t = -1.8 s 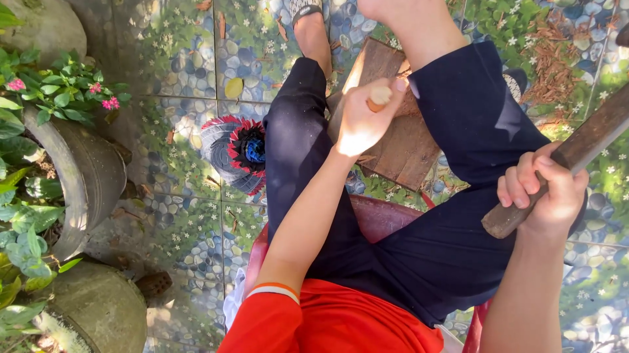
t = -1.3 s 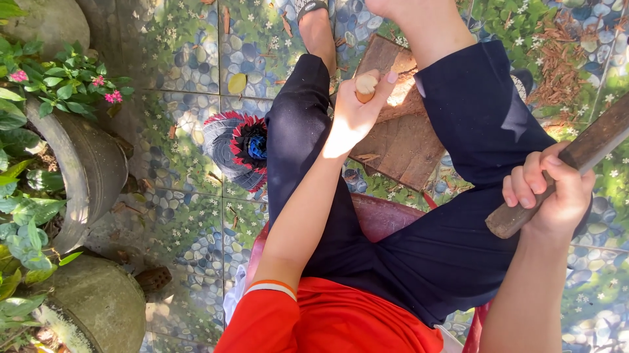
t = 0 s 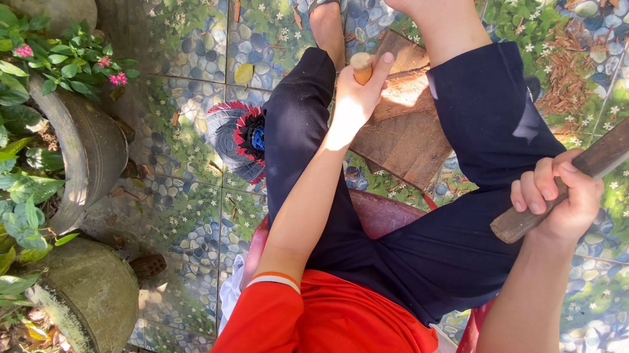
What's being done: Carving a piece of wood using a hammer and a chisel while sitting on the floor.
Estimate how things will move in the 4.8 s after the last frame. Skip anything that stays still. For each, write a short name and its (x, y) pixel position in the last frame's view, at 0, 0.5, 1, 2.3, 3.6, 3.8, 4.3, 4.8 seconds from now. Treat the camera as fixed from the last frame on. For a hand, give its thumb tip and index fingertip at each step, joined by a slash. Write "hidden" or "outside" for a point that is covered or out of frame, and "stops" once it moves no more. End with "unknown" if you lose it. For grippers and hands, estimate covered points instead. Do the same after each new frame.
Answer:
wooden-handled chisel: (363, 77) (359, 77) (354, 87) (356, 79) (387, 100) (382, 93) (388, 104) (390, 105)
left hand: (389, 55)/(377, 89) (381, 54)/(357, 84) (378, 57)/(365, 94) (380, 58)/(374, 86) (406, 100)/(412, 94) (414, 82)/(397, 112) (423, 93)/(404, 116) (414, 98)/(393, 125)

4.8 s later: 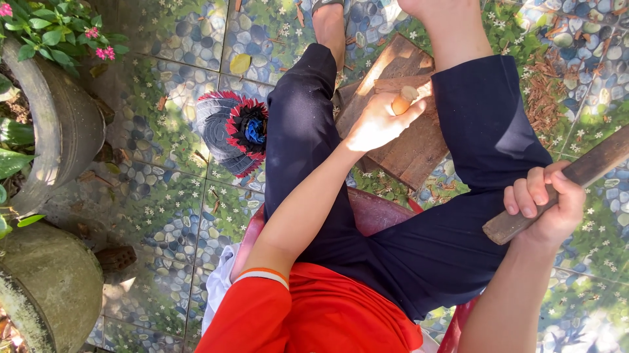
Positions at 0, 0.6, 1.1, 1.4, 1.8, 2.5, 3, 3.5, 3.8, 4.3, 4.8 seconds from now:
wooden-handled chisel: (399, 106) (396, 100) (416, 102) (421, 106) (416, 103) (414, 106) (408, 101) (383, 92) (351, 74) (382, 71) (386, 82)
left hand: (423, 101)/(400, 125) (425, 84)/(396, 107) (445, 93)/(427, 110) (439, 106)/(426, 117) (434, 100)/(412, 113) (434, 104)/(414, 116) (432, 93)/(415, 112) (411, 76)/(395, 98) (360, 47)/(361, 58) (410, 54)/(390, 83) (420, 63)/(395, 81)

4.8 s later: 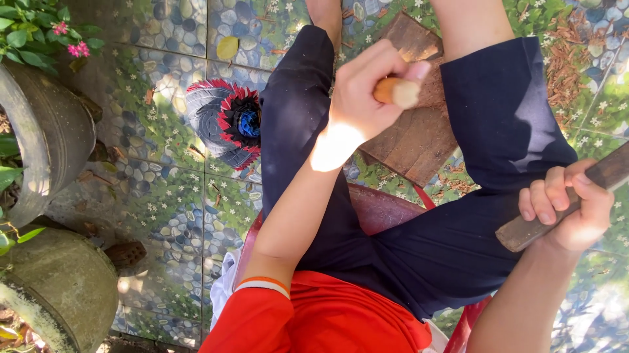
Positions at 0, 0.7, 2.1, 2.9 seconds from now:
wooden-handled chisel: (384, 91) (358, 54) (479, 112) (472, 112)
claw hammer: (599, 176) (600, 176) (591, 168) (560, 206)
left hand: (424, 69)/(395, 88) (365, 17)/(387, 31) (517, 124)/(516, 99) (506, 106)/(494, 105)
right hand: (576, 178)/(571, 192) (574, 178)/(572, 191) (563, 171)/(564, 186) (531, 209)/(509, 217)

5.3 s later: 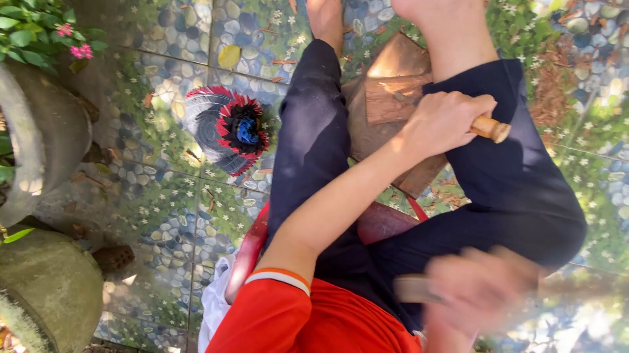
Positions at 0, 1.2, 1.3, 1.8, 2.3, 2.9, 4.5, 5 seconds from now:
wooden-handled chisel: (462, 120) (360, 75) (373, 80) (377, 67) (411, 89) (391, 81) (382, 109) (380, 102)
claw hammer: (526, 288) (585, 181) (584, 181) (588, 180) (589, 176) (581, 164) outside (570, 351)
reddish carved wood piece: (395, 99) (395, 99) (395, 99) (395, 99) (395, 99) hidden (426, 120) (422, 121)
left hand: (471, 121)/(475, 116) (395, 48)/(373, 83) (409, 55)/(384, 86) (409, 40)/(386, 74) (442, 66)/(408, 92) (436, 60)/(424, 60) (399, 124)/(405, 92) (405, 135)/(402, 85)
right hand: (510, 280)/(473, 274) (564, 181)/(555, 195) (563, 179)/(555, 193) (559, 180)/(554, 192) (557, 178)/(552, 192) (557, 171)/(543, 179) outside unknown

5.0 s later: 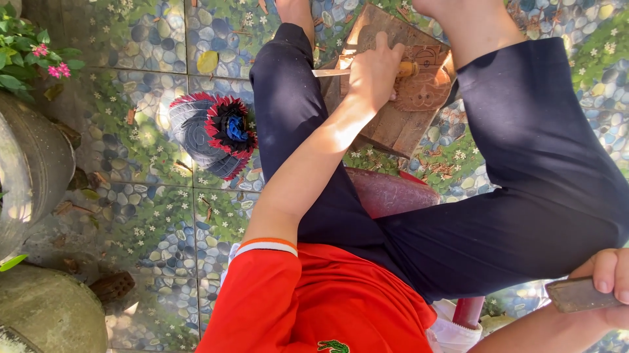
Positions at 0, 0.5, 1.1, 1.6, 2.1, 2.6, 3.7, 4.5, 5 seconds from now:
wooden-handled chisel: (369, 71) (391, 42) (400, 32) (418, 29) (411, 17) (405, 31) (418, 60) (451, 70) (452, 58)
claw hammer: (592, 253) (597, 226) (576, 210) (571, 212) (568, 213) (566, 211) outside (589, 163) (521, 108)
reddish carved wood piece: (413, 78) (387, 61) stops
left hand: (397, 99)/(388, 51) (410, 37)/(399, 48) outside/(402, 39) (452, 6)/(449, 25) outside/(420, 32) (434, 1)/(409, 39) (450, 37)/(420, 67) (484, 49)/(453, 80) (488, 57)/(468, 72)

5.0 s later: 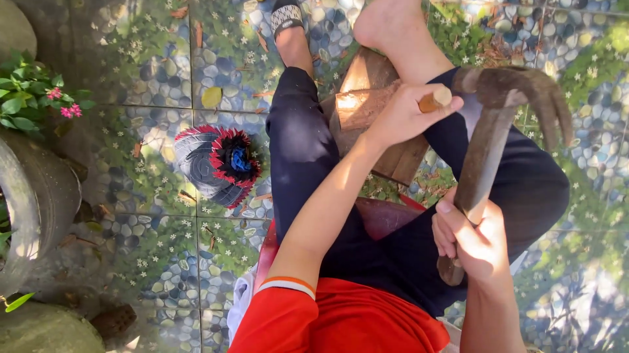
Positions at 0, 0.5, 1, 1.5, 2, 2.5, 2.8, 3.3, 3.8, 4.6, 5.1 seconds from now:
wooden-handled chisel: (423, 105) (415, 100) (415, 95) (415, 102) (414, 107) (417, 101) (415, 97) (410, 107) (410, 100) (413, 92) (415, 90)
claw hammer: (485, 152) (482, 160) (504, 137) (461, 155) (574, 248) (462, 161) (469, 165) (460, 176) (446, 169) (483, 136) (464, 137)
left hand: (454, 105)/(439, 116) (442, 98)/(421, 110) (445, 95)/(415, 109) (446, 98)/(415, 110) (442, 100)/(421, 116) (437, 103)/(425, 113) (439, 95)/(429, 105) (437, 99)/(402, 108) (426, 102)/(411, 112) (442, 84)/(418, 108) (440, 85)/(412, 97)
right hand: (441, 203)/(441, 224) (453, 201)/(461, 233) (447, 198)/(464, 224) (432, 197)/(449, 216) (500, 247)/(500, 268) (432, 201)/(444, 232) (431, 207)/(440, 238) (431, 216)/(445, 238) (418, 211)/(432, 227) (439, 181)/(458, 222) (442, 180)/(456, 190)

